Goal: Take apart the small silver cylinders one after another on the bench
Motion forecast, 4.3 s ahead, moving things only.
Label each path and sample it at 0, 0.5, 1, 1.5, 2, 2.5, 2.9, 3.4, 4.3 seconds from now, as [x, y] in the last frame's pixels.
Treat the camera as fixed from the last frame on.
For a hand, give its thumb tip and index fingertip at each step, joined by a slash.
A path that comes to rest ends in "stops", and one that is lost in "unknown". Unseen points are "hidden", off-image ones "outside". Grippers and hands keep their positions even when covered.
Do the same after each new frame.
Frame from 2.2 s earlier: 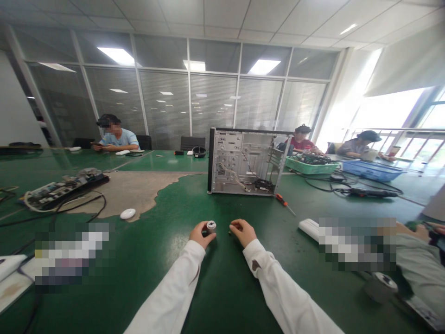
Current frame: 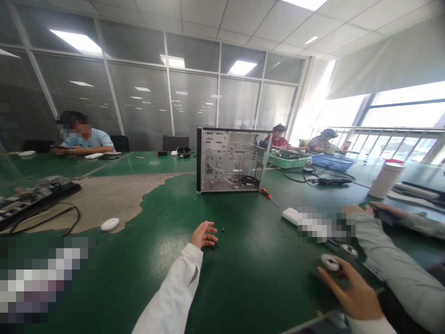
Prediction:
small silver cylinder: [330, 268] [365, 269] [346, 251] stops
small silver cylinder: [347, 255] [347, 255] [330, 247] [330, 250] stops
tiny dark cylinder insert: [223, 230] [223, 230] [223, 230] [223, 230] [237, 245] hidden hidden hidden hidden
right hand: [323, 272]/[331, 258] [357, 268]/[364, 257] [344, 253]/[345, 239] [239, 241]/[227, 229] [245, 246]/[237, 248] unknown

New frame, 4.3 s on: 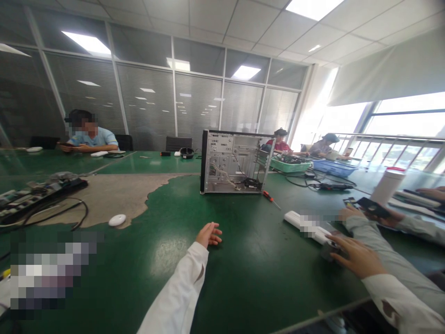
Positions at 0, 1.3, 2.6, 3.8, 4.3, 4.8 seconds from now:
small silver cylinder: [330, 251] [214, 229] [218, 229] [218, 226] [220, 227] [220, 230]
left hand: [214, 222]/[218, 226] [217, 238]/[217, 227] [215, 232]/[217, 224] [219, 233]/[213, 219] [222, 233]/[217, 224] [217, 229]/[215, 223]
right hand: [335, 253]/[330, 237] [218, 234]/[214, 221] [224, 223]/[221, 225] [224, 232]/[220, 221] [223, 231]/[220, 219] [224, 224]/[220, 222]

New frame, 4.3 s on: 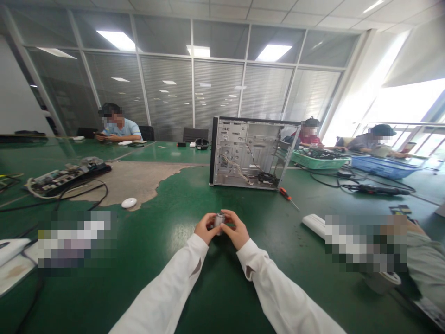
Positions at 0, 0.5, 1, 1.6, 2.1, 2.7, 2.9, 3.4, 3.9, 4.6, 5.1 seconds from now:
left hand: [222, 228]/[218, 217] [217, 223]/[217, 216] [217, 220]/[222, 215] [222, 225]/[222, 214] [225, 226]/[220, 214] [222, 224]/[213, 222] [222, 225]/[213, 224] [225, 230]/[218, 226] [223, 229]/[221, 223] [219, 229]/[220, 217] [216, 227]/[219, 216]
right hand: [223, 226]/[222, 212] [224, 219]/[222, 216] [215, 237]/[220, 215] [225, 218]/[223, 220] [230, 212]/[222, 222] [224, 222]/[226, 223] [224, 219]/[229, 222] [223, 223]/[224, 216] [223, 226]/[220, 213] [222, 230]/[221, 213] [223, 230]/[219, 216]

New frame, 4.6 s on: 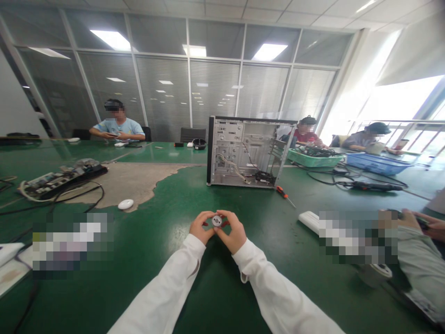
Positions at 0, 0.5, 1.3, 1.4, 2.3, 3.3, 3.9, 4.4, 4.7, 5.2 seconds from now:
tiny dark cylinder insert: hidden hidden hidden hidden hidden hidden [227, 214] [225, 227] stops
left hand: [216, 228]/[217, 217] [213, 227]/[215, 216] [220, 228]/[219, 219] [220, 227]/[216, 217] [224, 233]/[221, 219] [219, 230]/[217, 223] [217, 230]/[215, 220] [212, 232]/[209, 219] stops
right hand: [219, 229]/[217, 213] [219, 230]/[215, 215] [219, 224]/[220, 213] [220, 221]/[222, 214] [222, 219]/[218, 222] [219, 225]/[217, 214] [228, 216]/[226, 213] [239, 228]/[230, 220] [241, 225]/[232, 217] [240, 225]/[232, 217]

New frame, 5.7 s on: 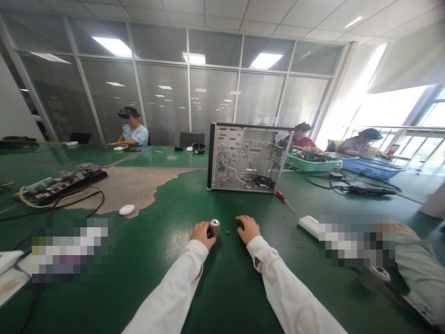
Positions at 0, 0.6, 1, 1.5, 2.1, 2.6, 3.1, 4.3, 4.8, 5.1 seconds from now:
small silver cylinder: [375, 278] [375, 278] [375, 278] [375, 278] [375, 278] [375, 278] [375, 278] [375, 278] [361, 269] [353, 263]
small silver cylinder: [215, 228] [229, 236] [301, 239] hidden hidden hidden hidden hidden hidden hidden
left hand: [213, 238]/[212, 227] [222, 247]/[224, 239] [219, 238]/[223, 233] [218, 238]/[222, 233] [214, 234]/[218, 230] stops
right hand: [242, 228]/[235, 219] [230, 243]/[228, 230] [295, 239]/[299, 232] [297, 234]/[301, 223] [239, 225]/[232, 225] [324, 223]/[322, 220] [327, 228]/[325, 224] [327, 231]/[329, 232] unknown

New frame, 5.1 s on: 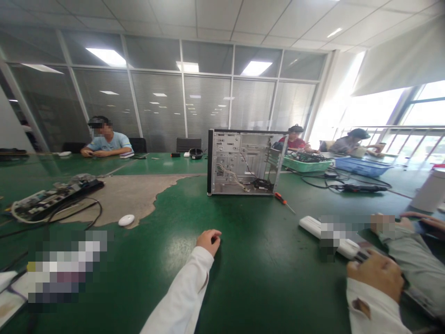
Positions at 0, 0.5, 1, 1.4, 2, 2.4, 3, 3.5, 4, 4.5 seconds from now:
small silver cylinder: [356, 260] [343, 252] [219, 231] [219, 230] [219, 231] [220, 230] [220, 228] [219, 231] [221, 229] [227, 230]
left hand: [217, 240]/[221, 236] [218, 239]/[221, 235] [210, 237]/[213, 231] [213, 241]/[216, 227] [219, 242]/[217, 229] [219, 239]/[215, 226] [214, 224]/[215, 225] [212, 222]/[215, 227] [217, 228]/[221, 225] [221, 232]/[224, 224]

